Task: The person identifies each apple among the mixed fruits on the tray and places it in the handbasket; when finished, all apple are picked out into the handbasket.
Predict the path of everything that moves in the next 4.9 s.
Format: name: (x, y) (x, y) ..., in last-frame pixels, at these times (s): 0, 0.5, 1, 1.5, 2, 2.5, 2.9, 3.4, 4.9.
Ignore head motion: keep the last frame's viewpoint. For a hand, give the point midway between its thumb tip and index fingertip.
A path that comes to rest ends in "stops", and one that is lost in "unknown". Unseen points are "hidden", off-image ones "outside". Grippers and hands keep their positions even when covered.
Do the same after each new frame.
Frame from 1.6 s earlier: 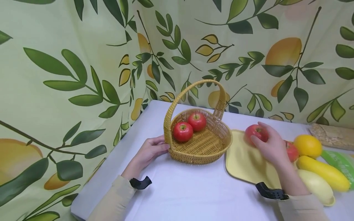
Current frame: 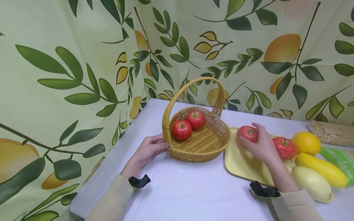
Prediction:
red apple: (247, 136) (246, 136) (245, 137) (245, 137) (246, 135) (247, 131) (248, 128) (243, 126) (218, 129)

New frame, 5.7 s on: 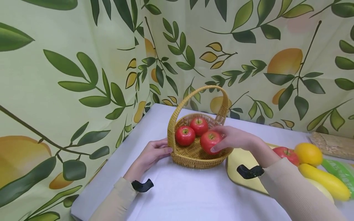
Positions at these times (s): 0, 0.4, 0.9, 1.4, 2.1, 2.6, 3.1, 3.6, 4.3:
red apple: (212, 142) (209, 144) (207, 147) (202, 149) (198, 151) (195, 151) stops
right hand: (212, 141) (209, 142) (207, 147) (203, 149) (198, 151) (198, 147) (201, 144) (214, 141) (240, 145)

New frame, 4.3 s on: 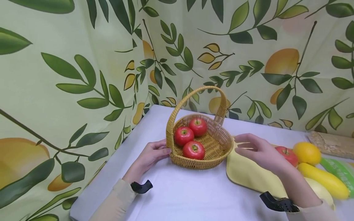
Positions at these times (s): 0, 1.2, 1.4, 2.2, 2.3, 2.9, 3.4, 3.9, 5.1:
red apple: (286, 157) (286, 157) (286, 157) (281, 158) (281, 158) (275, 156) (267, 155) (261, 153) (257, 152)
right hand: (238, 145) (276, 139) (284, 140) (284, 150) (284, 150) (279, 151) (275, 152) (266, 148) (259, 149)

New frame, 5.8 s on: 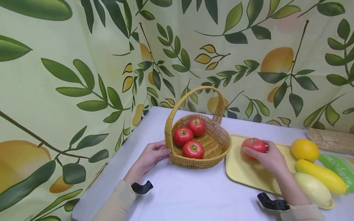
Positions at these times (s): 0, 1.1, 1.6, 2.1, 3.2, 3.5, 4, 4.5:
red apple: (253, 149) (247, 141) (240, 138) (236, 138) (218, 140) (216, 141) (213, 142) (214, 143)
right hand: (259, 145) (254, 137) (245, 134) (239, 133) (219, 136) (216, 138) (213, 139) (212, 141)

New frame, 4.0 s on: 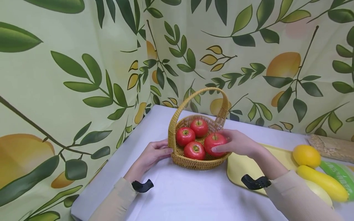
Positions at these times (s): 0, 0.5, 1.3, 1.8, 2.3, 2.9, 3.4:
right hand: (216, 141) (215, 142) (214, 145) (212, 146) (213, 144) (218, 135) (231, 134)

